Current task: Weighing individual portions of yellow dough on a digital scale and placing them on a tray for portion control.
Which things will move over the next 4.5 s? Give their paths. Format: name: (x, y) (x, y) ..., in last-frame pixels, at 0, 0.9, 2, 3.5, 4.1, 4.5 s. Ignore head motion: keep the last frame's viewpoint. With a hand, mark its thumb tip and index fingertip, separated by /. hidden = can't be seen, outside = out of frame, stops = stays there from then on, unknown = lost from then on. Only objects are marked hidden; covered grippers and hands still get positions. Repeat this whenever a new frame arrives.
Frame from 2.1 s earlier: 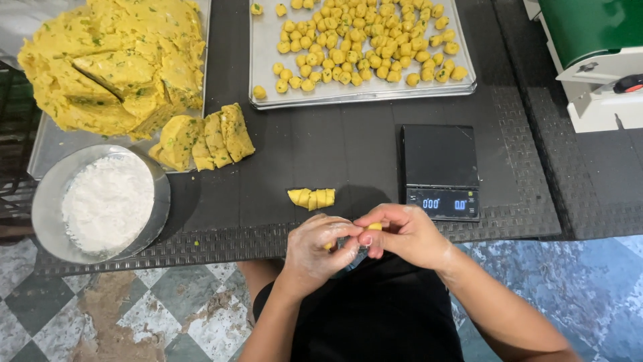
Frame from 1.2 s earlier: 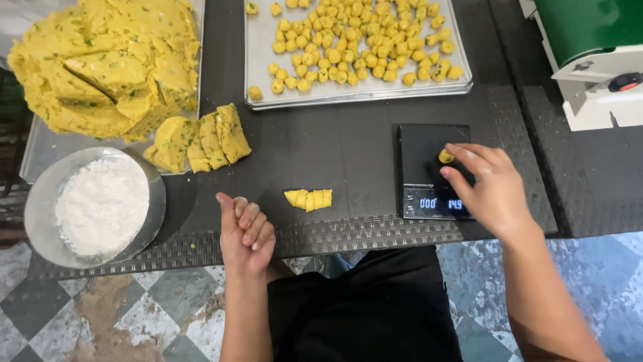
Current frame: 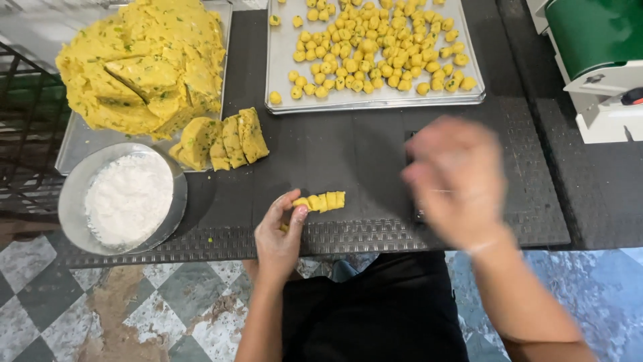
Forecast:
small yellow dough piece: (313, 202) (372, 206) (370, 228) (452, 155) stops
yellow dough scrap: (283, 228) (290, 224) (329, 242) (326, 240) (310, 215) (289, 223)
left hand: (303, 209)/(298, 193) (319, 211)/(308, 192) (366, 233)/(368, 224) (359, 231)/(360, 223) (307, 213)/(314, 209) (277, 208)/(296, 224)
right hand: (411, 165)/(411, 150) (365, 215)/(364, 188) (374, 233)/(367, 225) (408, 204)/(407, 205) (499, 143)/(488, 133) (455, 153)/(455, 143)

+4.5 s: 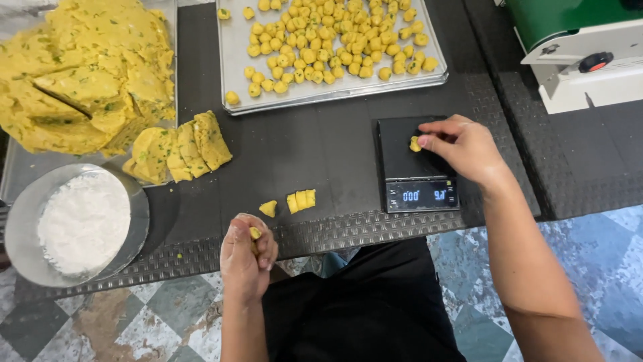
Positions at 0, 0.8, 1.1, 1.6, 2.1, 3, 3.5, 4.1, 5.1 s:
yellow dough wedge: (268, 208) (268, 208) (268, 208) (268, 208) (268, 208) (268, 208) (269, 209) (264, 203) (318, 235)
small yellow dough piece: (415, 144) (400, 198) hidden hidden hidden hidden hidden hidden hidden
yellow dough scrap: (255, 233) (274, 241) (281, 243) (309, 230) (343, 217) (389, 172) (413, 149) hidden hidden
left hand: (237, 221)/(262, 234) (257, 221)/(283, 262) (263, 214)/(286, 240) (311, 244)/(305, 216) (333, 232)/(325, 217) (277, 223)/(271, 214) (267, 219)/(267, 210) (270, 213)/(259, 194) (328, 238)/(317, 218)
right hand: (420, 140)/(420, 130) (385, 200)/(375, 192) (352, 245)/(366, 257) (358, 86)/(362, 42) (331, 226)/(320, 209) (425, 137)/(420, 151) (465, 134)/(456, 128) (389, 158)/(384, 150) (327, 250)/(318, 225)

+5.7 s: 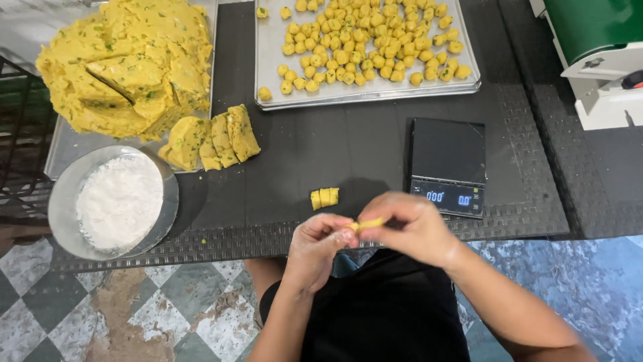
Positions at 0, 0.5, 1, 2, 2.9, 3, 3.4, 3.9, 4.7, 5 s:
black digital scale: (447, 167) (447, 167) (447, 167) (448, 167) (421, 161) stops
yellow dough wedge: (370, 223) (373, 223) (377, 224) (433, 145) (433, 145) (433, 145) hidden hidden hidden hidden
small yellow dough piece: (315, 199) (315, 199) (315, 199) hidden (317, 197) (317, 197) (294, 196) (277, 206) (277, 201) (297, 209)
yellow dough scrap: hidden (323, 212) (317, 209) (303, 204) (288, 202) (286, 202) (280, 201) (264, 213) (263, 209) (276, 221)
left hand: (355, 234)/(350, 221) (318, 215)/(319, 207) (377, 230)/(376, 211) (317, 201)/(323, 195) (328, 215)/(313, 193) (326, 212)/(314, 187) (306, 200)/(289, 194) (279, 204)/(278, 194) (275, 206)/(275, 192) (302, 216)/(293, 202)
right hand: (356, 237)/(360, 225) (476, 146)/(460, 175) (382, 217)/(363, 202) (494, 136)/(493, 126) (467, 138)/(465, 128) (452, 143)/(447, 133) (400, 161)/(396, 155) (377, 244)/(379, 248) (342, 186)/(337, 161) (321, 210)/(315, 193)

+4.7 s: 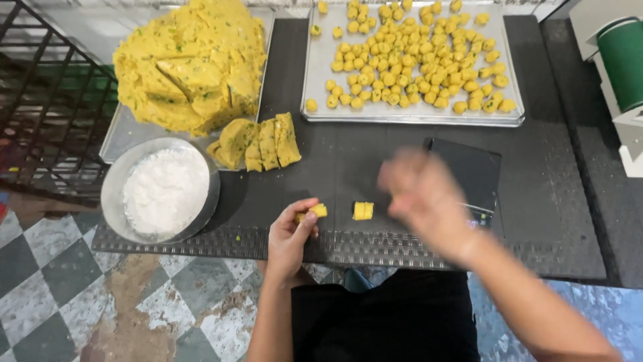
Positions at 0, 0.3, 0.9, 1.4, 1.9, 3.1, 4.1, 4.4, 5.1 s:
small yellow dough piece: (318, 210) (338, 220) (396, 242) (462, 178) (469, 158) (456, 159) (410, 228) (417, 234) (462, 183)
yellow dough scrap: (300, 216) (312, 229) (356, 243) (351, 231) (361, 249) hidden hidden hidden (332, 224)
left hand: (313, 214)/(313, 201) (338, 227)/(330, 213) (384, 247)/(379, 236) (368, 234)/(368, 226) (385, 253)/(383, 250) (307, 211)/(327, 220) (400, 240)/(399, 228) (395, 248)/(391, 243) (327, 208)/(333, 206)
right hand: (388, 203)/(385, 179) (367, 224)/(363, 207) (387, 253)/(385, 242) (446, 199)/(448, 182) (393, 259)/(389, 251) (458, 158)/(461, 143) (402, 237)/(392, 222) (405, 245)/(400, 237) (515, 169)/(507, 161)

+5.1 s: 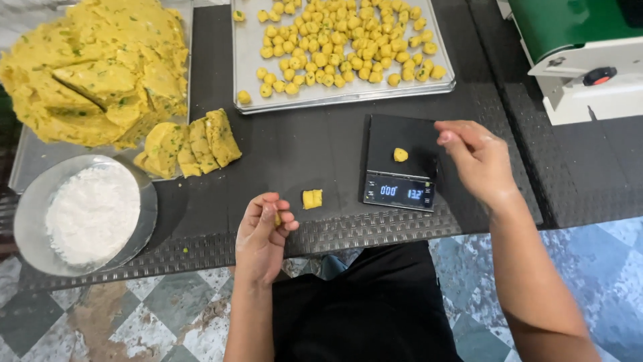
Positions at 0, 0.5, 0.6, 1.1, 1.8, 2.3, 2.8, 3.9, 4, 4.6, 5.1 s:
small yellow dough piece: (307, 199) (307, 199) (307, 199) (305, 207) (301, 237) (352, 194) (408, 149) (383, 200) hidden hidden hidden
small yellow dough piece: (318, 198) (318, 198) (318, 198) (318, 198) (318, 198) (318, 198) (318, 198) (318, 198) (318, 198) (324, 208) (396, 141)
yellow dough scrap: (277, 218) hidden hidden hidden hidden (296, 209) (310, 239) hidden hidden hidden (318, 209)
left hand: (269, 203)/(275, 200) (294, 204)/(290, 188) (303, 206)/(300, 185) (312, 218)/(304, 203) (329, 228)/(325, 219) (288, 207)/(294, 203) (334, 240)/(330, 233) (318, 206)/(301, 193) (325, 208)/(308, 187) (311, 212)/(312, 202) (322, 214)/(322, 198)
right hand: (446, 133)/(439, 126) (392, 157)/(392, 149) (390, 165)/(383, 154) (350, 265)/(370, 270) (323, 236)/(318, 215) (393, 175)/(385, 174) (336, 239)/(331, 231) (373, 207)/(367, 202) (362, 240)/(369, 257) (330, 210)/(328, 185) (371, 184)/(367, 171)

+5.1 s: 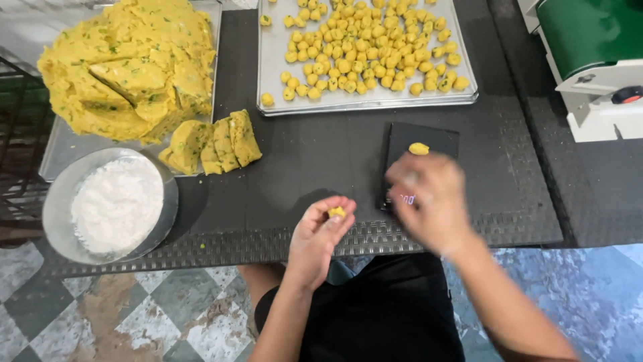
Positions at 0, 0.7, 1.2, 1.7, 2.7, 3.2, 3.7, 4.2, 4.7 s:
small yellow dough piece: (419, 149) (419, 149) (419, 149) (416, 140) (412, 159) (412, 159) (402, 160) (389, 204) (373, 255)
yellow dough scrap: (337, 212) (354, 233) (336, 228) (320, 216) (340, 219) (341, 235) hidden hidden hidden
left hand: (341, 217)/(341, 201) (359, 238)/(358, 227) (346, 230)/(345, 223) (328, 215)/(335, 210) (346, 224)/(346, 205) (352, 241)/(349, 228) (321, 206)/(332, 233) (298, 184)/(308, 173) (251, 125)/(240, 130)
right hand: (392, 190)/(389, 176) (363, 243)/(361, 233) (371, 219)/(375, 223) (415, 143)/(419, 134) (398, 202)/(390, 206) (352, 244)/(348, 235) (405, 166)/(401, 151) (381, 252)/(366, 259) (371, 277)/(368, 271)

